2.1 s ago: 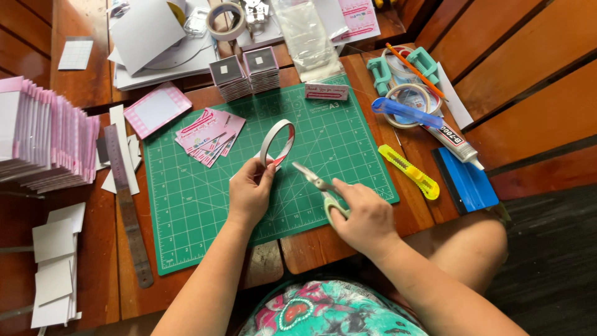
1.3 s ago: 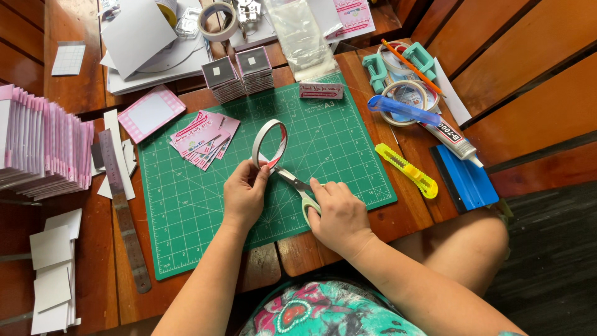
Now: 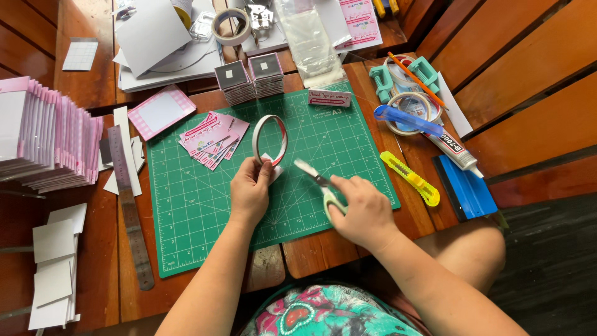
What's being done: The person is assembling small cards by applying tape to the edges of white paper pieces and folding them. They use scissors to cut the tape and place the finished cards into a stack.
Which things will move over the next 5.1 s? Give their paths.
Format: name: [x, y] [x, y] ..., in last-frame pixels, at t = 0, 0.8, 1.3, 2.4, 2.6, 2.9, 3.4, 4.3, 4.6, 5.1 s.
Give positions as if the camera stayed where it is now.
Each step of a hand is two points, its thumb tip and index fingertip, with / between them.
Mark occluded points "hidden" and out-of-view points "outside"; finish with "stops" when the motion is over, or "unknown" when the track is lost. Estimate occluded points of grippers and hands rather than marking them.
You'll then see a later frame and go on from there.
thin white tape roll with red core: [270, 141] [271, 141] [271, 141] [223, 144] [223, 144] [227, 144] [225, 145] [168, 153] [160, 160] [210, 154]
scissors with pale green handles: [324, 185] [306, 187] [306, 187] [358, 158] stops
small pink card with white back: [272, 168] [272, 168] [272, 168] [272, 168] [272, 168] [272, 168] [271, 171] [271, 173] [249, 191] [244, 189]
left hand: [267, 161]/[268, 163] [271, 162]/[272, 164] [270, 162]/[271, 163] [224, 165]/[231, 165] [225, 165]/[232, 164] [228, 165]/[235, 165] [225, 166]/[232, 165] [172, 178]/[186, 174] [162, 182]/[181, 178] [206, 172]/[221, 173]
right hand: [332, 211]/[333, 181] [315, 209]/[314, 183] [316, 208]/[314, 183] [276, 190]/[277, 167] [274, 193]/[276, 167] [254, 213]/[257, 190] [256, 189]/[278, 153] [258, 157]/[245, 160] [238, 181]/[235, 197] [229, 176]/[220, 166]

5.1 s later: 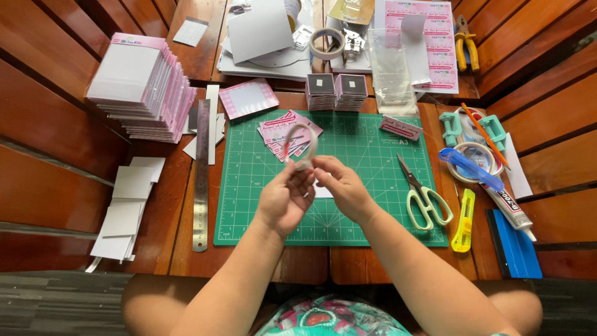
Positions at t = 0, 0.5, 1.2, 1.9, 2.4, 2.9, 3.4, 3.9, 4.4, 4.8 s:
thin white tape roll with red core: [300, 147] [356, 162] [355, 168] [375, 191] [349, 205] [337, 207] stops
small pink card with white back: [322, 189] [322, 189] [322, 189] [322, 189] [312, 184] [305, 184] stops
left hand: [290, 161]/[303, 166] [344, 175]/[334, 176] [343, 177]/[344, 178] [326, 176]/[331, 172] [301, 180]/[302, 178] [300, 182]/[300, 179] [298, 184]/[299, 181] [298, 186]/[299, 181] [299, 195]/[298, 181] [299, 196]/[298, 181]
right hand: [313, 170]/[305, 160] [358, 176]/[353, 163] [353, 180]/[345, 161] [364, 191]/[367, 189] [320, 197]/[323, 196] [309, 193]/[314, 193] stops

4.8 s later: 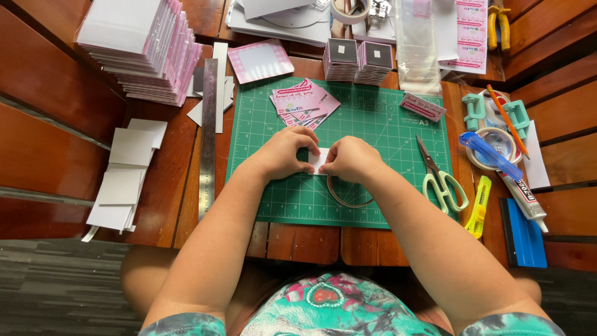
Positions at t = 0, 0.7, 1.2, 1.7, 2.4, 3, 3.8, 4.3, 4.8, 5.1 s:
thin white tape roll with red core: [352, 188] [351, 186] [350, 186] [362, 183] [379, 190] [378, 191] hidden hidden hidden hidden
small pink card with white back: [318, 161] [317, 161] [317, 160] [331, 163] stops
left hand: [314, 174]/[314, 157] [313, 174]/[314, 157] [319, 175]/[316, 155] [321, 174]/[316, 154] [321, 174]/[317, 155] [322, 174]/[317, 155] [347, 173]/[325, 149] [327, 173]/[310, 145] [343, 182]/[344, 177] [352, 190]/[351, 171]
right hand: [323, 169]/[328, 170] [324, 166]/[330, 171] [321, 164]/[327, 168] [345, 165]/[345, 170] [357, 168]/[363, 173] [355, 168]/[363, 169] [360, 164]/[364, 169] [363, 165]/[364, 168] [362, 163]/[363, 170] [368, 155]/[367, 163]

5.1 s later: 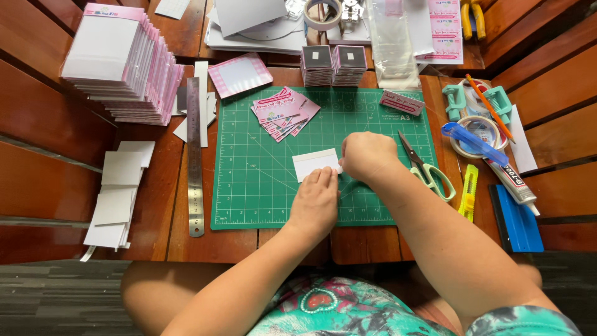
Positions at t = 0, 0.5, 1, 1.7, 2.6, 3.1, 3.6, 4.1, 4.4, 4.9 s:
scissors with pale green handles: [421, 165] [421, 165] hidden hidden [382, 193] [373, 188] stops
left hand: [337, 190]/[334, 171] [351, 194]/[340, 176] [349, 174]/[333, 144] [349, 153]/[346, 155] [344, 154]/[338, 158] stops
right hand: [347, 154]/[348, 162] [348, 157]/[349, 155] [359, 134]/[353, 141] [405, 164]/[406, 137] [383, 220]/[391, 192] [375, 212]/[383, 189] [373, 208]/[380, 185] stops

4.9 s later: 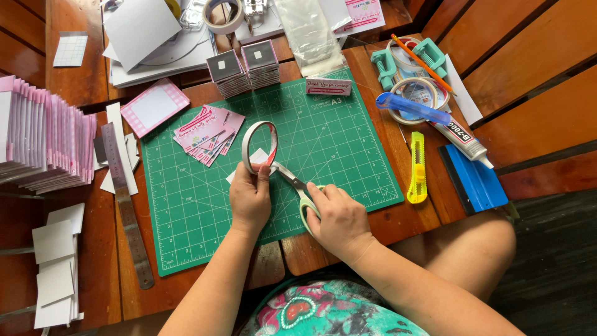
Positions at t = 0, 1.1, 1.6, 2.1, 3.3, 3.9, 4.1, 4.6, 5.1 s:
thin white tape roll with red core: [260, 148] [173, 188] [187, 208] [183, 212] stops
scissors with pale green handles: [301, 189] [312, 181] stops
small pink card with white back: [252, 167] [252, 167] [252, 167] [250, 173] [253, 172] [262, 176] [265, 181] [263, 187] [263, 186]
left hand: [265, 164]/[262, 173] [180, 206]/[170, 212] [180, 235]/[168, 210] [169, 230]/[154, 215] [246, 179]/[231, 157] [261, 185]/[245, 169] [265, 196]/[250, 175] [263, 192]/[260, 179] [264, 189]/[259, 177]
right hand: [309, 210]/[309, 187] [263, 199]/[255, 184] [278, 167]/[279, 157] [254, 175]/[266, 155] [265, 196]/[263, 163] [272, 181]/[275, 160] [272, 184]/[276, 165] [270, 188]/[268, 178] [268, 188]/[267, 172]

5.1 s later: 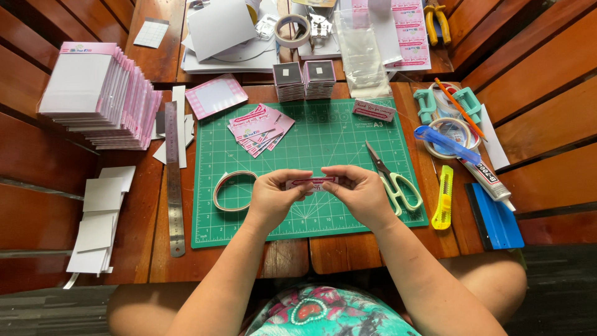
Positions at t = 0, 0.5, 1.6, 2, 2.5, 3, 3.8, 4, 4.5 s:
small pink card with white back: [312, 184] [315, 186] [318, 176] [315, 175] [320, 177] [328, 177] [317, 178] [317, 178] [324, 179]
left hand: [314, 185]/[311, 174] [314, 188]/[311, 178] [313, 179]/[315, 177] [310, 185]/[314, 178] [308, 186]/[313, 178] [330, 179]/[315, 171] [302, 186]/[294, 174] [300, 185]/[301, 166] [318, 176]/[314, 179]
right hand: [320, 185]/[321, 170] [327, 185]/[327, 176] [326, 175]/[323, 175] [313, 184]/[322, 175] [329, 185]/[336, 172] [337, 185]/[336, 173] [339, 184]/[336, 173] [340, 184]/[337, 172] [344, 169]/[338, 157]

